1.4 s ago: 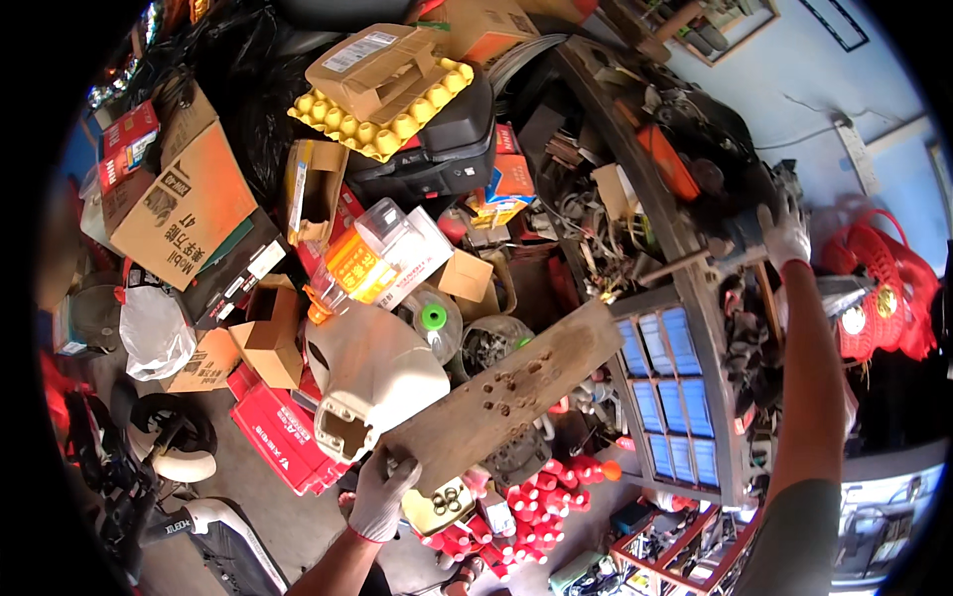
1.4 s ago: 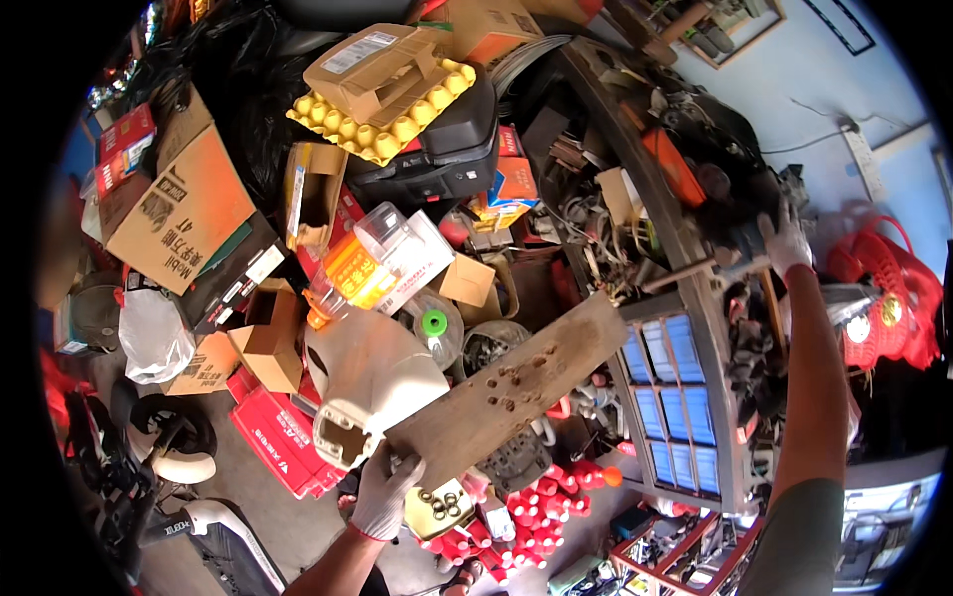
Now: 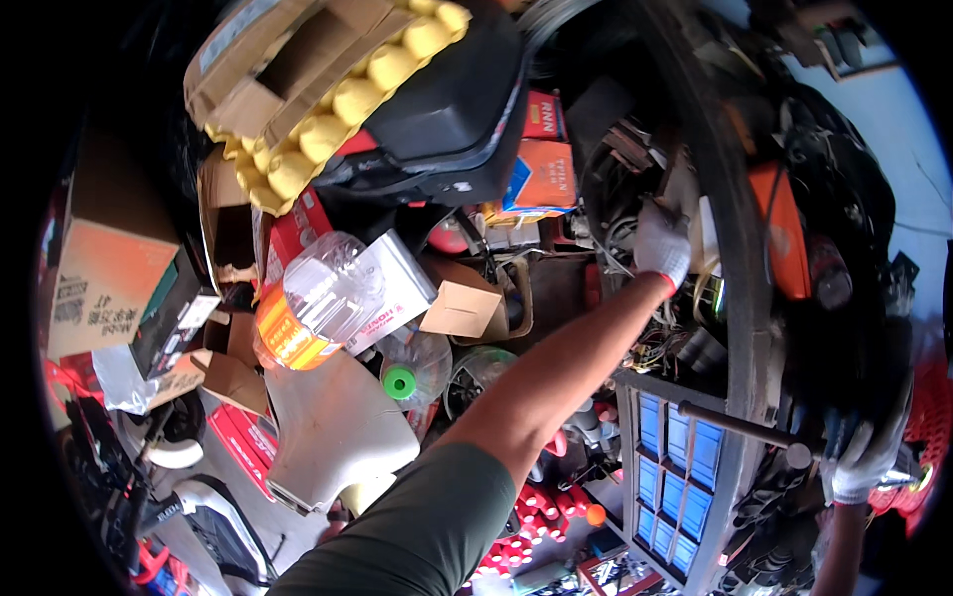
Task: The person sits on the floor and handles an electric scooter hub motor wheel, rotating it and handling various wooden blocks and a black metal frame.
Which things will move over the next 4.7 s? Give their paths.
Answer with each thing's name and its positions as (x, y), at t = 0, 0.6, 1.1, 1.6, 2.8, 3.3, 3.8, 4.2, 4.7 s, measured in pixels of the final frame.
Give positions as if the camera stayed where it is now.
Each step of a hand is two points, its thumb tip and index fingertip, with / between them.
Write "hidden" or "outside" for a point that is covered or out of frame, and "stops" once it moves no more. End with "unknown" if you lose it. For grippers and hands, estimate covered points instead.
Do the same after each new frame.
long worn wooden plank: (677, 201) (612, 244) (588, 260) (600, 266) (632, 110) (637, 103) (673, 162) (666, 158) (666, 158)
dark square wooden block: (596, 110) (596, 110) (596, 110) (596, 110) (596, 110) (596, 110) (596, 110) (596, 110) (633, 72)
left hand: (687, 217)/(669, 212) (631, 321)/(611, 311) (597, 338)/(581, 325) (596, 341)/(582, 329) (628, 127)/(615, 115) (629, 116)/(619, 110) (676, 173)/(670, 169) (627, 136)/(605, 122) (640, 112)/(617, 71)

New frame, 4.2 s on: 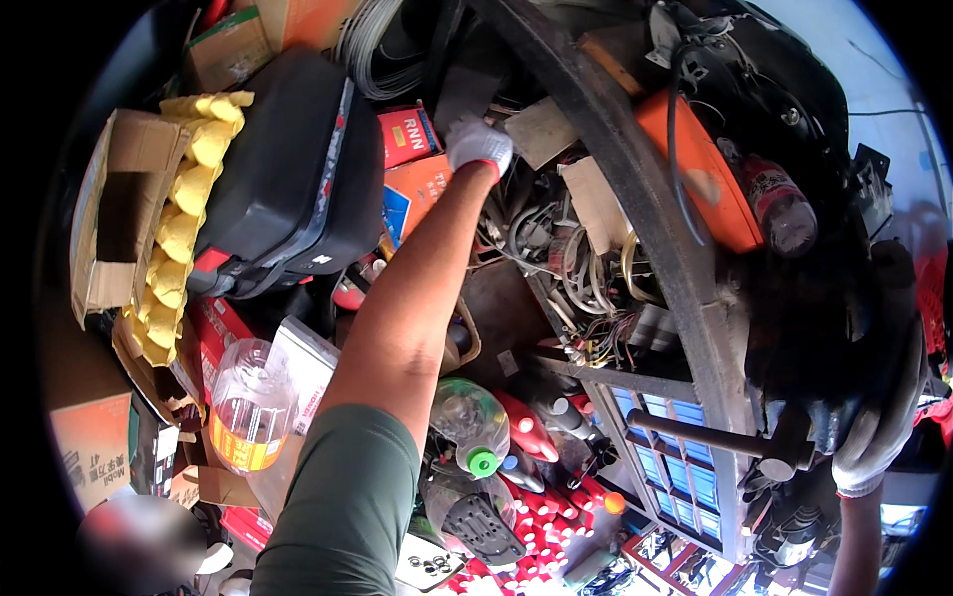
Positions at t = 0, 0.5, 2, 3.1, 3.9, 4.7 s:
dark square wooden block: (468, 92) (485, 51) outside outside outside outside
left hand: (500, 123)/(474, 117) (508, 91)/(469, 57) outside outside outside outside
right hand: (875, 405)/(913, 318) (870, 402)/(907, 322) (844, 484)/(880, 404) outside outside outside

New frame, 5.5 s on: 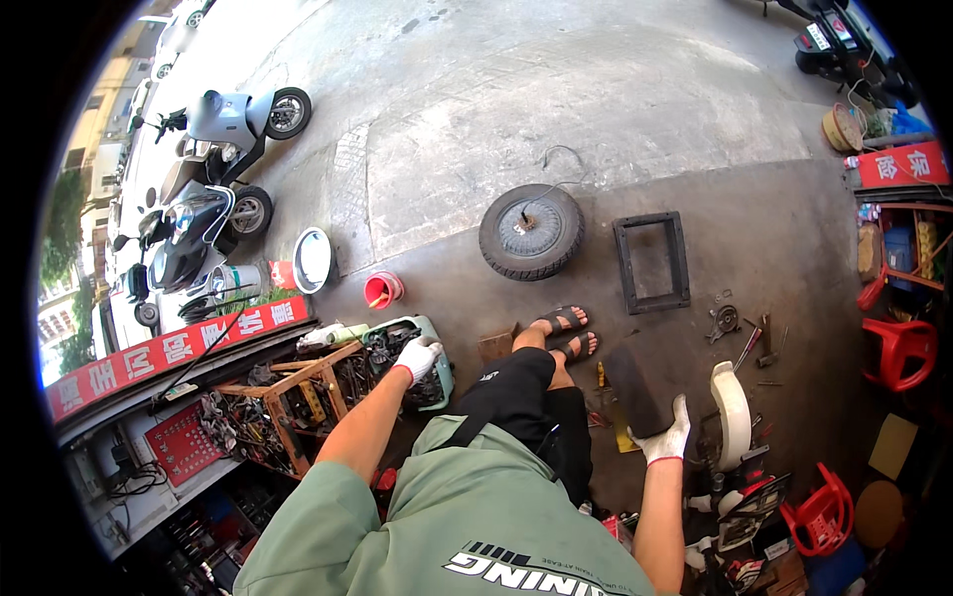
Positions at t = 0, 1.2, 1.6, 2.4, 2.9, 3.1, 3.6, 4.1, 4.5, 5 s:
dark square wooden block: (640, 387) (565, 293) (576, 304) (528, 285) (510, 264) (510, 264) (510, 264) (510, 264) hidden hidden
scooter hub motor wheel with tire: (532, 231) (532, 231) (533, 242) (528, 229) (547, 218) (548, 218) (530, 225) (550, 223) (536, 259) (528, 259)
left hand: (441, 345)/(442, 345) (476, 237)/(471, 229) (480, 238)/(488, 242) (499, 215)/(509, 215) (497, 209)/(508, 210) (499, 208)/(511, 210) (479, 210)/(483, 206) (437, 240)/(444, 226) (468, 248)/(469, 241) (462, 248)/(464, 239)
right hand: (683, 396)/(660, 389) (593, 317)/(607, 311) (604, 327)/(610, 330) (556, 295)/(567, 297) (608, 257)/(600, 262) (601, 230)/(595, 234) (587, 225)/(586, 224) (596, 250)/(598, 238) (585, 275)/(594, 269) (579, 268)/(584, 262)

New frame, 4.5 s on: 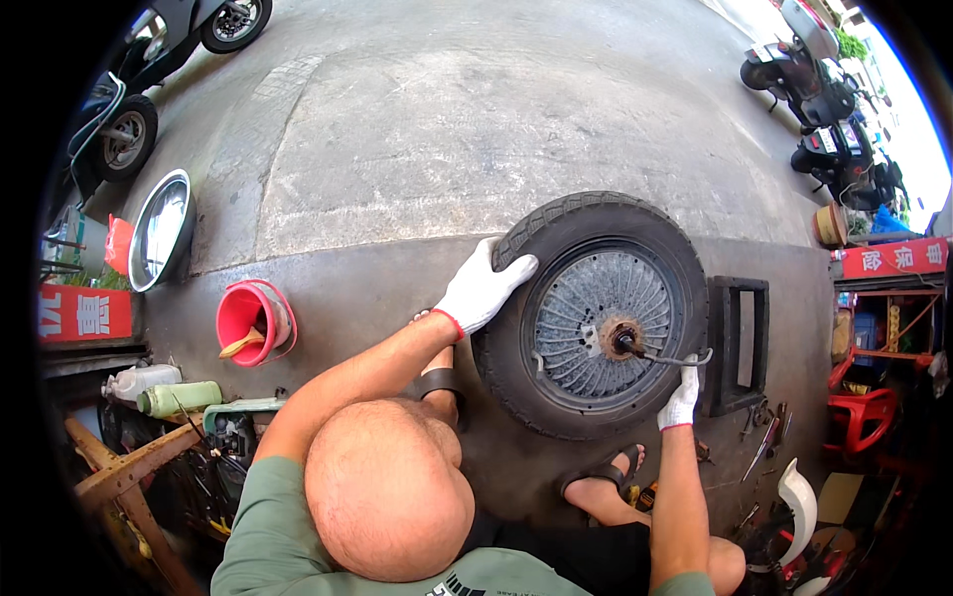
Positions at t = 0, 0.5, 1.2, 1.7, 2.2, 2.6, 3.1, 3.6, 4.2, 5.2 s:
left hand: (531, 255)/(503, 244) (528, 248)/(502, 234) (535, 241)/(509, 236) (529, 249)/(498, 234) (526, 242)/(502, 233) (524, 248)/(499, 233) (519, 245)/(503, 235) stops
right hand: (693, 354)/(684, 346) (704, 342)/(693, 333) (720, 327)/(703, 326) (698, 341)/(680, 341) (699, 337)/(683, 335) stops

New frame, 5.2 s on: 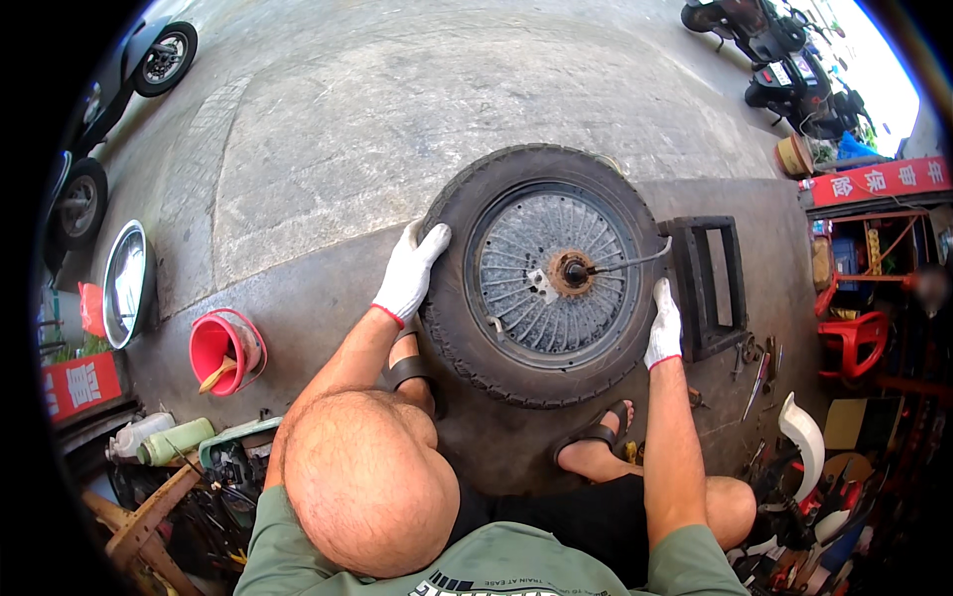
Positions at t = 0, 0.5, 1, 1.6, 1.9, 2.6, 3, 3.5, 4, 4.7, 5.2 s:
scooter hub motor wheel with tire: (543, 274) (603, 219) (548, 274) (538, 274) (604, 230) (542, 268) (538, 273) (682, 172) (546, 272) stops
left hand: (444, 228)/(428, 218) (475, 150)/(447, 146) (445, 230)/(427, 227) (452, 221)/(438, 214) (508, 159)/(476, 146) (442, 220)/(437, 230) (449, 227)/(436, 216) (554, 75)/(508, 81) (453, 234)/(429, 226) (456, 232)/(425, 218) (447, 220)/(424, 211)
right hand: (663, 282)/(648, 280) (779, 240)/(752, 233) (670, 284)/(653, 286) (666, 294)/(647, 292) (756, 263)/(729, 255) (670, 271)/(649, 273) (669, 287)/(648, 286) (847, 228)/(819, 212) (671, 279)/(651, 280) (665, 282)/(648, 284) (658, 279)/(641, 280)

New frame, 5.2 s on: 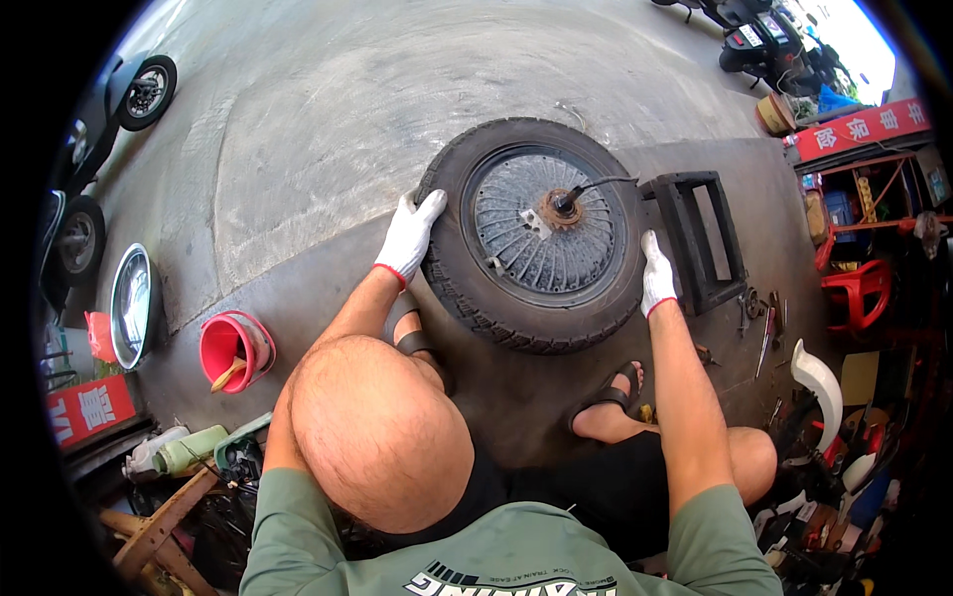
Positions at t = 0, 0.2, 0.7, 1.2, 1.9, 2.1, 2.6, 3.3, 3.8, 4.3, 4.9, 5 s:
scooter hub motor wheel with tire: (536, 234) (532, 230) (525, 222) (532, 227) (506, 215) (530, 225) (533, 228) (528, 226) (508, 220) (527, 228) stops
left hand: (439, 191)/(416, 189) (435, 184)/(433, 188) (405, 181)/(406, 191) (411, 188)/(413, 199) (409, 188)/(412, 202) (409, 187)/(412, 200) (414, 189)/(413, 200) (408, 188)/(411, 201) (404, 187)/(406, 198) (408, 185)/(406, 194) (414, 183)/(408, 189) (416, 181)/(410, 186)
right hand: (648, 230)/(633, 236) (645, 225)/(633, 232) (636, 209)/(632, 231) (638, 214)/(634, 232) unknown

